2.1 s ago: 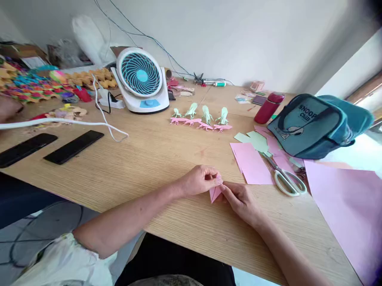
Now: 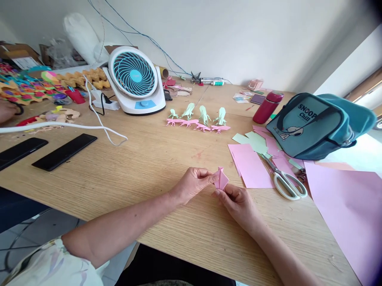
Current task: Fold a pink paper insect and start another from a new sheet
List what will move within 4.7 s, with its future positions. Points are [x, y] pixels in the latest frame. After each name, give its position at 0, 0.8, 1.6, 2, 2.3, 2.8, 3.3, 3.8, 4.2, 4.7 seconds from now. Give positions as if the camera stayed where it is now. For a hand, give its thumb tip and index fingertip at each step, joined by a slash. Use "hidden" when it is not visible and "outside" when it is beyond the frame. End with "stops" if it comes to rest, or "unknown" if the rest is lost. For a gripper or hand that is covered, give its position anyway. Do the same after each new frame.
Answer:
pink folded origami paper: [220, 180] [220, 178] [220, 178] [222, 183] [222, 186] [219, 196] [216, 197] [222, 195] [218, 191] [214, 190]
left hand: [222, 176]/[221, 184] [216, 173]/[206, 186] [219, 175]/[211, 188] [223, 179]/[214, 194] [224, 183]/[213, 195] [218, 196]/[212, 195] [225, 212]/[223, 191] [217, 203]/[219, 197] [212, 204]/[219, 202] [212, 212]/[219, 209]
right hand: [216, 191]/[222, 204] [215, 192]/[220, 204] [227, 185]/[226, 193] [230, 187]/[227, 180] [231, 189]/[226, 185] [223, 193]/[220, 195] [224, 196]/[219, 195] [226, 196]/[221, 196] [224, 194]/[220, 197] [222, 196]/[216, 195]

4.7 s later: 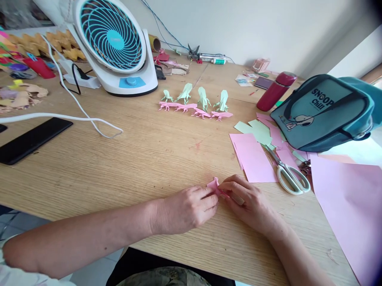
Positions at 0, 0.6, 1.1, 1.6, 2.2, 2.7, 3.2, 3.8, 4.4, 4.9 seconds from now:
left hand: [213, 212]/[220, 207] [212, 207]/[220, 205] [208, 207]/[216, 205] [210, 209]/[214, 205] [211, 211]/[215, 206] [210, 208]/[216, 206] [209, 209]/[215, 203] [208, 208]/[220, 189] [213, 222]/[220, 194] [217, 222]/[230, 201]
right hand: [224, 193]/[217, 193] [225, 185]/[226, 196] [222, 182]/[221, 179] [221, 182]/[220, 176] [222, 181]/[219, 173] [229, 182]/[223, 173] [227, 199]/[214, 189] [227, 199]/[215, 188] [227, 198]/[215, 178] [227, 193]/[217, 177]

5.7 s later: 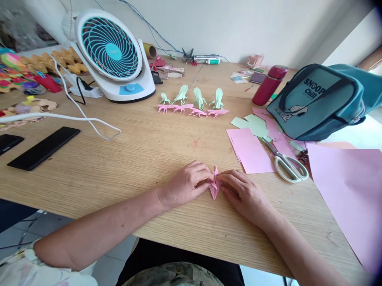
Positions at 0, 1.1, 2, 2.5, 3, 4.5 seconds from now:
left hand: [213, 184]/[215, 186] [206, 186]/[217, 180] [200, 190]/[217, 180] [204, 193]/[216, 178] [202, 201]/[218, 178] [205, 200]/[216, 175]
right hand: [224, 186]/[214, 181] [224, 185]/[214, 184] [225, 187]/[214, 185] [225, 193]/[213, 185] [224, 194]/[213, 184] [221, 193]/[213, 184]

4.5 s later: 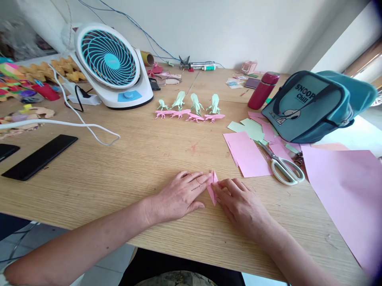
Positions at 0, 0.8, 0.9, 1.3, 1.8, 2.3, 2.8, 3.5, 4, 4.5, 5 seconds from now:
pink folded origami paper: [213, 188] [214, 191] [215, 192] [216, 190] [230, 184] [218, 181] [215, 176] [212, 181] [221, 171] [224, 166] [220, 171]
left hand: [204, 206]/[214, 180] [212, 196]/[221, 178] [211, 194]/[221, 178] [216, 180]/[214, 174] [234, 179]/[225, 174] [226, 175]/[218, 173] [221, 169]/[210, 173] [218, 166]/[210, 174] [219, 162]/[213, 173] [221, 173]/[214, 181] [219, 166]/[216, 170]
right hand: [220, 198]/[212, 189] [220, 199]/[212, 194] [220, 198]/[213, 195] [227, 188]/[222, 181] [229, 182]/[228, 179] [218, 178]/[222, 188] [208, 178]/[218, 188] [210, 177]/[218, 187] [222, 167]/[220, 177] [225, 165]/[222, 168] [219, 168]/[220, 175]

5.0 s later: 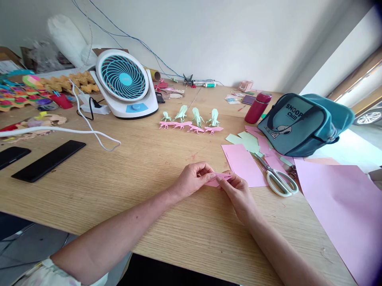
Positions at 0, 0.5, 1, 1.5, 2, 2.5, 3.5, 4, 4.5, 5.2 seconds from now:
pink folded origami paper: [217, 180] [210, 186] [214, 192] [213, 198] [215, 196] stops
left hand: [217, 175]/[213, 178] [216, 181]/[210, 184] [215, 184]/[212, 185] [216, 191]/[214, 194] [212, 201]/[217, 199] [210, 202]/[213, 202] [209, 202]/[212, 200] [211, 199]/[214, 199] stops
right hand: [216, 177]/[218, 183] [215, 181]/[215, 178] [223, 187]/[221, 181] [218, 203]/[214, 206] [218, 203]/[214, 209] [219, 204]/[211, 201] [219, 205]/[215, 207] [219, 200]/[216, 206] [218, 201]/[216, 209] [220, 199]/[218, 204]

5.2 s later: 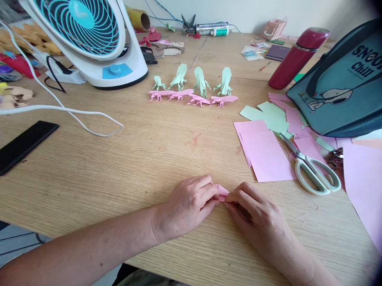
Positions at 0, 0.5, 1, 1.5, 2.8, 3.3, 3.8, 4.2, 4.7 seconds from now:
left hand: [219, 199]/[224, 198] [218, 197]/[227, 199] [217, 197]/[228, 199] [216, 195]/[224, 198] [212, 195]/[214, 198] [213, 193]/[212, 198] [213, 192]/[213, 197] [211, 194]/[212, 193] [213, 224]/[224, 197]
right hand: [230, 202]/[226, 207] [238, 201]/[238, 210] [239, 203]/[235, 208] [235, 200]/[234, 206] [235, 200]/[234, 206] [234, 220]/[222, 206] [231, 215]/[223, 210] [231, 212]/[224, 213] [232, 218]/[227, 218]

